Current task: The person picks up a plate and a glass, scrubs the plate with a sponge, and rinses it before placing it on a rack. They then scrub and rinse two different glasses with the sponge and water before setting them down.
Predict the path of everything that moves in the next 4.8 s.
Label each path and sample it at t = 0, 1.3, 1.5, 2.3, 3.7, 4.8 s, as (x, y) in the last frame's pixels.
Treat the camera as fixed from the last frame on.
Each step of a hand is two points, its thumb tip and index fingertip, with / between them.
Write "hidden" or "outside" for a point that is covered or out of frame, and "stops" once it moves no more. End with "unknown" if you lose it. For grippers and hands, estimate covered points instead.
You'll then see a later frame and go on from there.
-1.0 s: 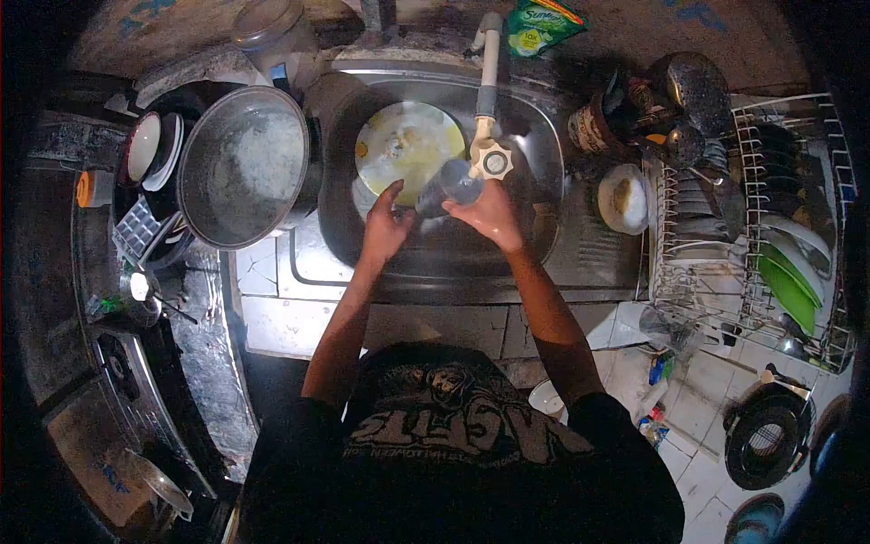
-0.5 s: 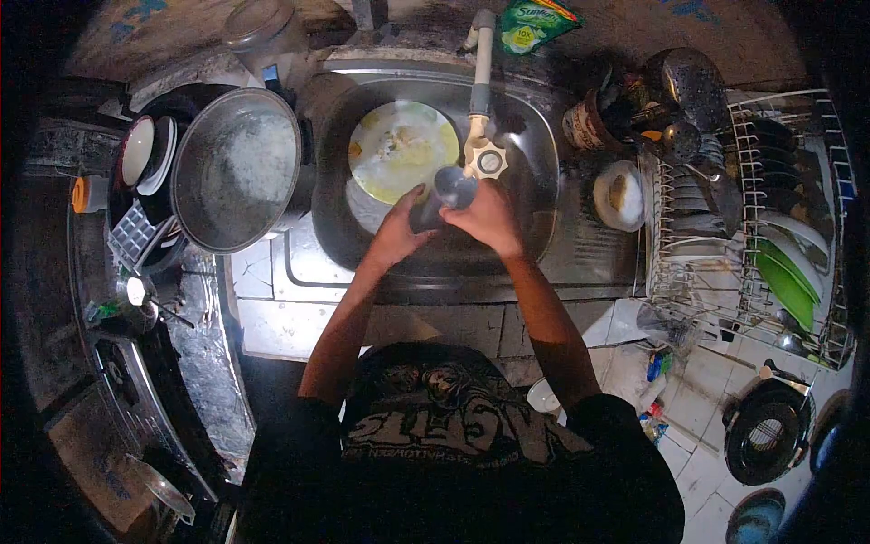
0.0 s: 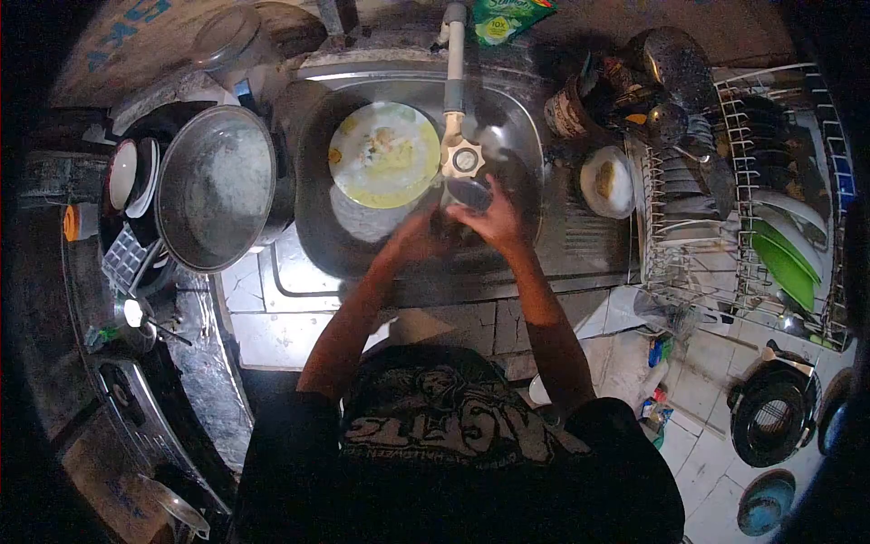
tall clear glass with blue lettering: (462, 203) (443, 187) (435, 184) (461, 182) (458, 186) (512, 183)
left hand: (459, 238)/(453, 204) (438, 198)/(427, 160) (420, 205)/(412, 160) (459, 191)/(456, 161) (462, 157)/(457, 143) (442, 176)/(446, 180)
right hand: (453, 217)/(486, 180) (439, 206)/(464, 159) (430, 207)/(454, 159) (450, 191)/(484, 151) (465, 154)/(465, 148) (505, 234)/(532, 200)

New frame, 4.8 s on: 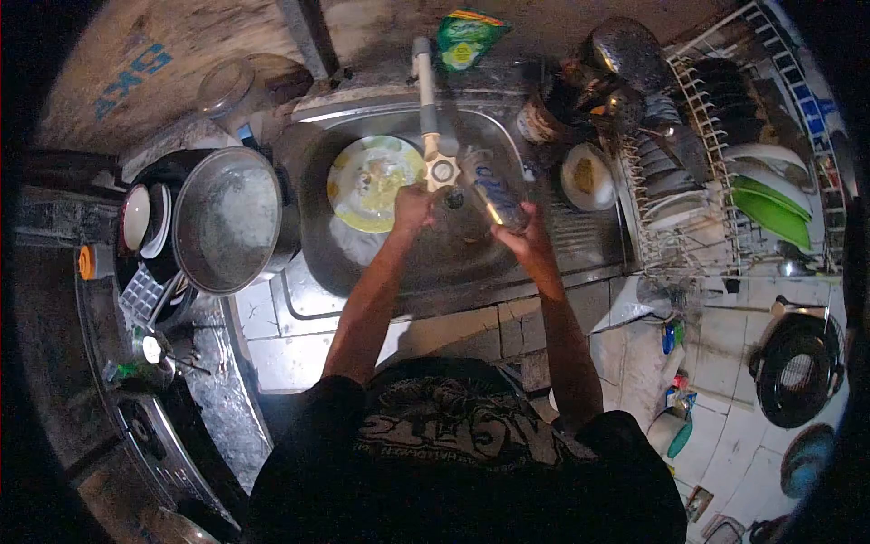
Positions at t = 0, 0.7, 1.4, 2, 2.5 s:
tall clear glass with blue lettering: (492, 189) (534, 210) (602, 366) (497, 523) (519, 493)
left hand: (430, 194)/(434, 197) (379, 252)/(370, 246) (447, 322)/(452, 305) (534, 444)/(542, 436) (475, 421)/(476, 409)
right hand: (492, 236)/(513, 202) (540, 219)/(566, 190) (587, 396)/(609, 385) (491, 525)/(492, 533) (517, 490)/(519, 496)

